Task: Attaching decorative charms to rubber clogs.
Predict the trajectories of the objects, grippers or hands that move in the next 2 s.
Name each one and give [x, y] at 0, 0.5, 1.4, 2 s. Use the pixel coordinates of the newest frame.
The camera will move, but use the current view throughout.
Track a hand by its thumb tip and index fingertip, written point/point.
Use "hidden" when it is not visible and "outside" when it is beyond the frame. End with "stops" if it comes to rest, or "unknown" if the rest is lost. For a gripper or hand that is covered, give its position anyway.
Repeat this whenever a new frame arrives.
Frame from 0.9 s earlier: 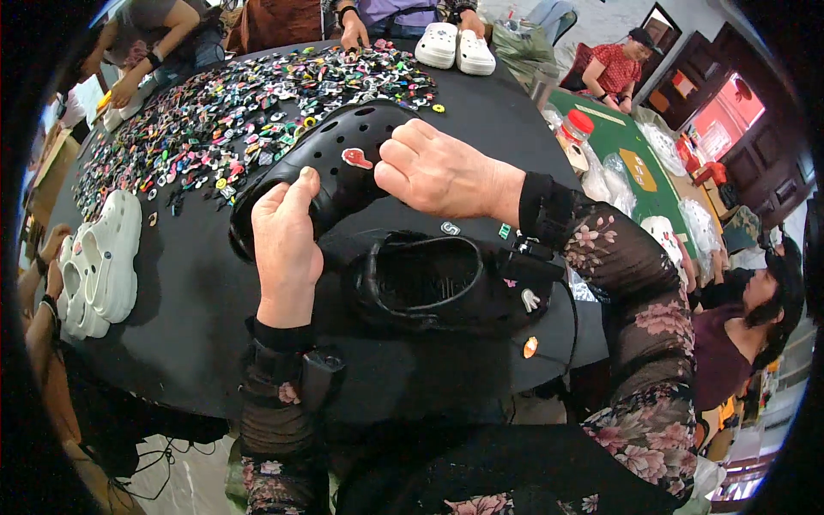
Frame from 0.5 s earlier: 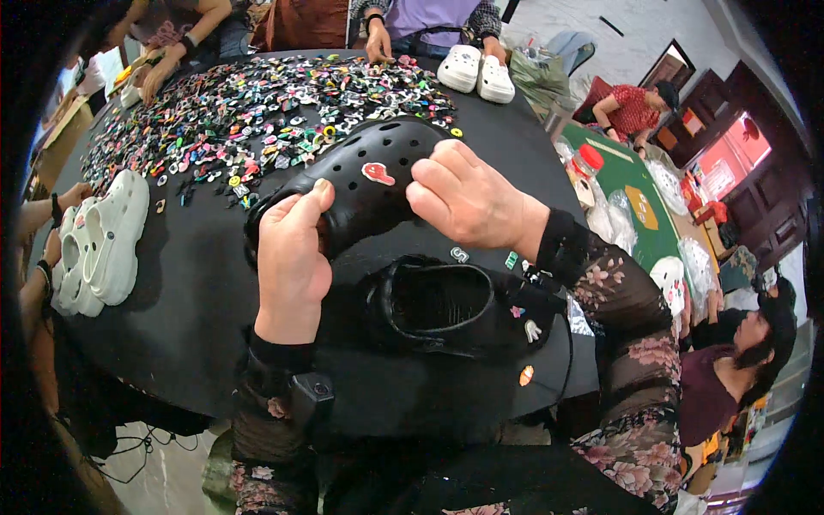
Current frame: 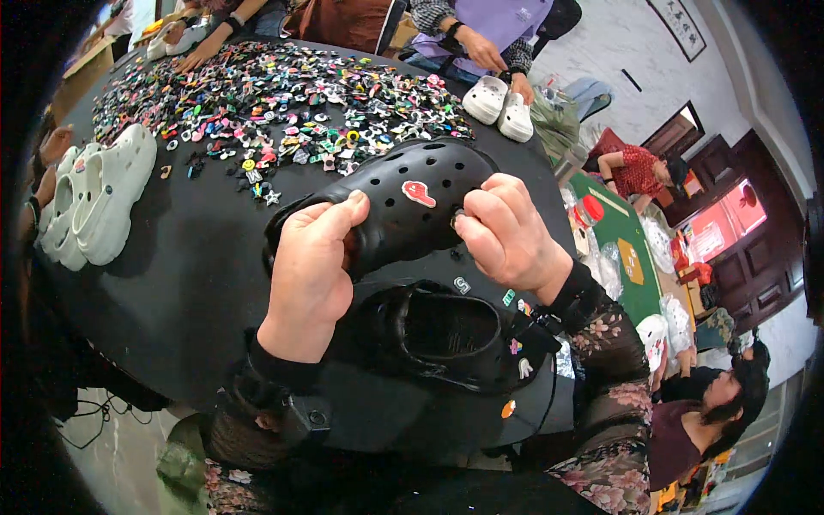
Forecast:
black rubber clog with red charm: [384, 206] [375, 207] [367, 198] [365, 200]
left hand: [360, 193]/[372, 201] [388, 203]/[385, 238] [399, 219]/[386, 241] [397, 216]/[379, 245]
right hand: [465, 240]/[464, 224] [452, 231]/[455, 210] [434, 218]/[434, 203] [429, 223]/[427, 207]

